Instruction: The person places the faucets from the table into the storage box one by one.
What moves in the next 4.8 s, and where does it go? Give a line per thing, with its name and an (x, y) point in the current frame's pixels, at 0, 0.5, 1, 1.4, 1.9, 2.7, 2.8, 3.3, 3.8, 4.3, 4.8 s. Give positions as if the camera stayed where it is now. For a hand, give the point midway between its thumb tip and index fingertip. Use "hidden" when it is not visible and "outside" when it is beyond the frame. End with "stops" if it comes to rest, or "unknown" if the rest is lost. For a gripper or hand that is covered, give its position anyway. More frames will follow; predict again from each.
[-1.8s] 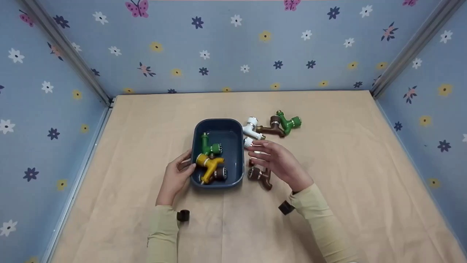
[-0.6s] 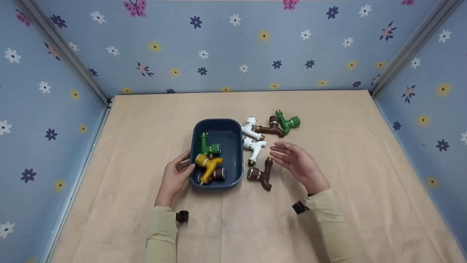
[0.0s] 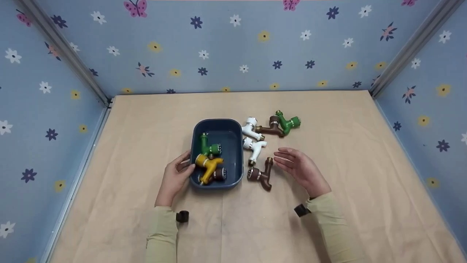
right hand: (278, 147) (278, 150) (276, 149) (275, 149) (272, 150) (270, 150) (270, 149) (270, 149) (267, 151) (266, 156) (269, 164)

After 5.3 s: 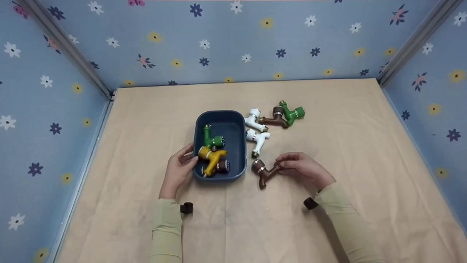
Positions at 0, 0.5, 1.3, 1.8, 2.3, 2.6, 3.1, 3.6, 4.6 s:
brown faucet: (264, 173) (266, 175) (271, 176) (277, 173) (275, 168) (274, 165) (269, 160) (262, 157) (246, 142)
right hand: (274, 160) (276, 164) (283, 169) (288, 167) (287, 162) (286, 159) (281, 154) (275, 150) (258, 136)

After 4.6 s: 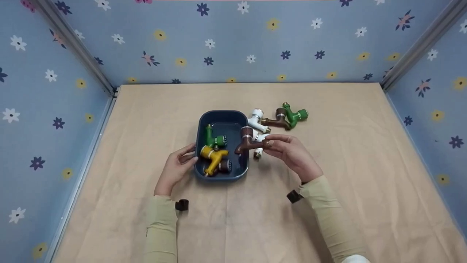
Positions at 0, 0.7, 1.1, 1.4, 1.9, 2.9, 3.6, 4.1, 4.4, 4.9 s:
brown faucet: (249, 142) (240, 136) (236, 135) (234, 133) (231, 131) (228, 128) stops
right hand: (262, 137) (251, 131) (247, 129) (245, 127) (241, 125) (234, 121) (230, 120) (227, 120) (229, 120) (235, 116)

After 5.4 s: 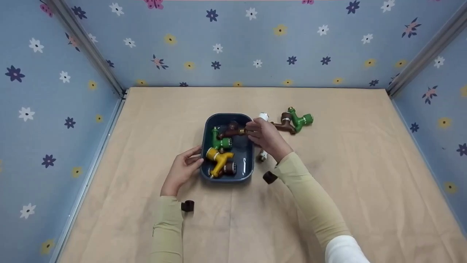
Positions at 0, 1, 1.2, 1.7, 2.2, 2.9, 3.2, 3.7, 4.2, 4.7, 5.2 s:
right hand: (245, 119) (246, 120) (247, 121) (251, 121) (259, 121) (271, 122) (276, 122) (283, 126) (281, 130) (280, 131) (277, 130)

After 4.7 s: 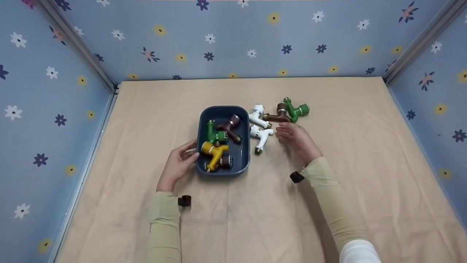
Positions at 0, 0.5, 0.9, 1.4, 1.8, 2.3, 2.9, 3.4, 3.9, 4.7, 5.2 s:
white faucet: (262, 135) (262, 135) (262, 135) (262, 137) (260, 137) (260, 137) (259, 137) (260, 139) (262, 143) (264, 148) (265, 151)
right hand: (276, 122) (273, 122) (271, 122) (269, 124) (268, 125) (267, 125) (263, 128) (265, 132) (267, 137) (268, 144) (269, 147)

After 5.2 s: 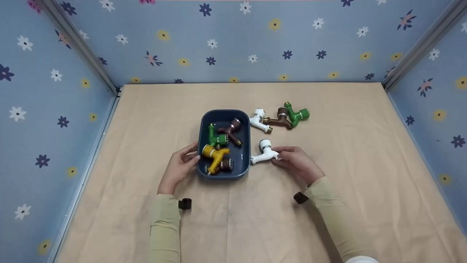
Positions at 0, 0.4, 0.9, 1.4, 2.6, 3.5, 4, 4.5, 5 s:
white faucet: (267, 153) (270, 155) (275, 154) (278, 148) (264, 137) (249, 136) (245, 133) (240, 132) (236, 132)
right hand: (269, 151) (272, 154) (278, 153) (281, 147) (267, 134) (252, 132) (248, 129) (242, 128) (238, 128)

